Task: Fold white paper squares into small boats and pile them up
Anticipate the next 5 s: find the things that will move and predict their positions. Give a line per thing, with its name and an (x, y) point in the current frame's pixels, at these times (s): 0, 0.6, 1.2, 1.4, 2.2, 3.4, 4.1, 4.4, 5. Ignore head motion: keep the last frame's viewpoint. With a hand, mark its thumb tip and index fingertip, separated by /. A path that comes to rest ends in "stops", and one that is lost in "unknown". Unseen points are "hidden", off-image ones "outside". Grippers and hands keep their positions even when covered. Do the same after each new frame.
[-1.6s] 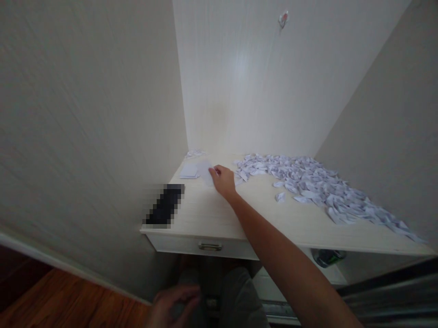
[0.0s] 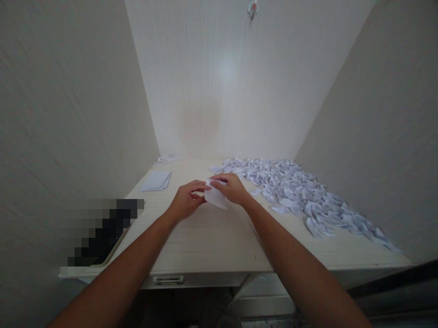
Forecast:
white paper square: (215, 193) (206, 181) (205, 183) (205, 183) (206, 184) (205, 188) (209, 190) (209, 187) (211, 185)
left hand: (209, 196)/(211, 190) (206, 187)/(202, 183) (202, 182)/(197, 173) (202, 182)/(198, 174) (202, 181)/(198, 175) (206, 188)/(202, 178) (205, 186)/(203, 176) (208, 188)/(202, 174) (214, 195)/(205, 173)

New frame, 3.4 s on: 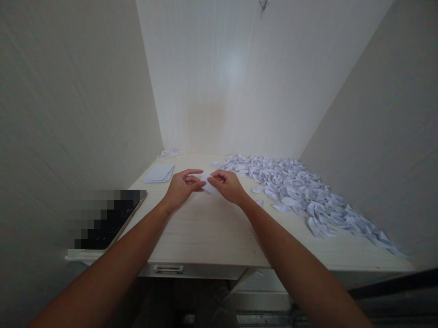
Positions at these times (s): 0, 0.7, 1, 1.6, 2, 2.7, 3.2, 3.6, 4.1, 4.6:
white paper square: (207, 182) (211, 184) (211, 182) (213, 180) (216, 178) (215, 180) (215, 179) (215, 178) (207, 173) (208, 176)
left hand: (208, 182)/(204, 173) (207, 180)/(205, 171) (210, 182)/(205, 168) (215, 190)/(208, 168) (217, 192)/(212, 171) (211, 186)/(215, 181) (211, 185)/(213, 181) (210, 184)/(211, 180) (207, 179)/(205, 178) (206, 178)/(203, 174)
right hand: (209, 177)/(208, 181) (211, 172)/(211, 178) (213, 171)/(212, 176) (216, 168)/(215, 174) (219, 166)/(217, 172) (218, 169)/(217, 174) (217, 171)/(218, 176) (217, 170)/(217, 174) (210, 179)/(209, 178) (210, 174)/(211, 182)

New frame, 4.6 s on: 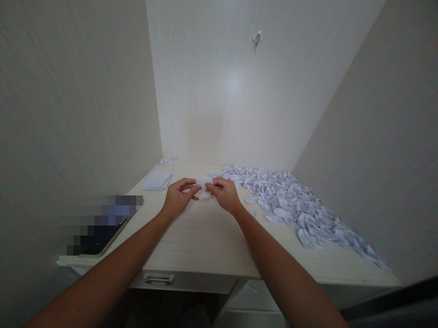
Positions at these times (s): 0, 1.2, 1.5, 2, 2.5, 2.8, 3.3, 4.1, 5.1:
left hand: (202, 186)/(198, 183) (202, 186)/(198, 180) (202, 186)/(198, 180) (200, 184)/(198, 185) (203, 187)/(201, 187) (200, 184)/(198, 184) (199, 183)/(199, 184) (204, 188)/(201, 191) (204, 189)/(201, 201)

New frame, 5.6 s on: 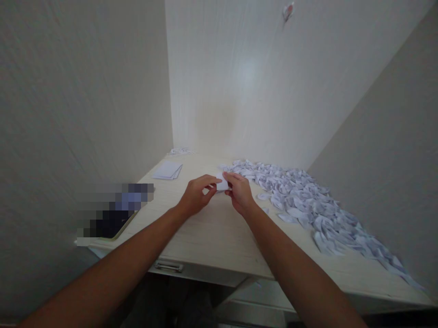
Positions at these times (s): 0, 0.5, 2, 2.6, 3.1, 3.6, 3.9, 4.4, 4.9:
white paper square: (222, 183) (216, 175) (215, 179) (211, 180) (197, 212) (194, 216) stops
left hand: (217, 188)/(222, 182) (213, 180)/(214, 179) (214, 179)/(213, 172) (212, 177)/(213, 173) unknown
right hand: (222, 173)/(223, 177) (220, 180)/(219, 177) (218, 178)/(218, 176) (217, 181)/(216, 175) (202, 210)/(202, 207) (198, 214)/(195, 212) (198, 214)/(194, 213) (198, 212)/(192, 211) (198, 212)/(191, 213)

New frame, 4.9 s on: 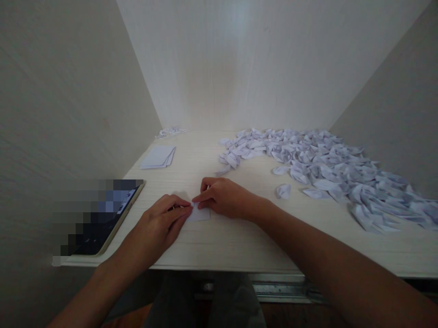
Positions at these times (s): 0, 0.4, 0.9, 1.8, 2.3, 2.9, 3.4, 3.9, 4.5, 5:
white paper square: (198, 210) (199, 210) (196, 212) (199, 214) (194, 213) (194, 212) (198, 207) (198, 219) (193, 213) (218, 193)
left hand: (189, 213)/(195, 212) (189, 213)/(196, 211) (178, 231)/(192, 221) (189, 226)/(197, 219) (187, 218)/(197, 212) (185, 219)/(196, 212) (187, 221)/(200, 212) (188, 224)/(199, 215) (204, 200)/(202, 196) (217, 201)/(210, 195)
right hand: (201, 202)/(192, 204) (202, 202)/(192, 205) (201, 201)/(197, 202) (200, 204)/(204, 201) (199, 213)/(194, 209) (199, 212)/(194, 209) (200, 211)/(193, 203) (207, 236)/(200, 214) (204, 236)/(202, 212) (226, 200)/(230, 179)

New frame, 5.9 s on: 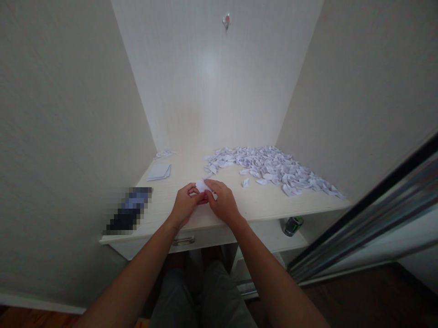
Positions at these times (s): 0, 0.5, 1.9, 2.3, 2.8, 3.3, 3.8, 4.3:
white paper square: (202, 186) (201, 188) (206, 190) (207, 191) (208, 192) (209, 191) (210, 188) (208, 191)
left hand: (209, 192)/(202, 191) (209, 193)/(202, 192) (206, 189)/(205, 185) (205, 190)/(206, 183) (205, 193)/(206, 186) (207, 191)/(205, 186) (209, 193)/(204, 191) (210, 192)/(207, 196)
right hand: (207, 190)/(202, 182) (207, 192)/(200, 184) (212, 189)/(210, 192) (210, 195)/(210, 191) (212, 197)/(211, 191) (212, 192)/(212, 190) (210, 192)/(213, 185) (208, 194)/(210, 189)

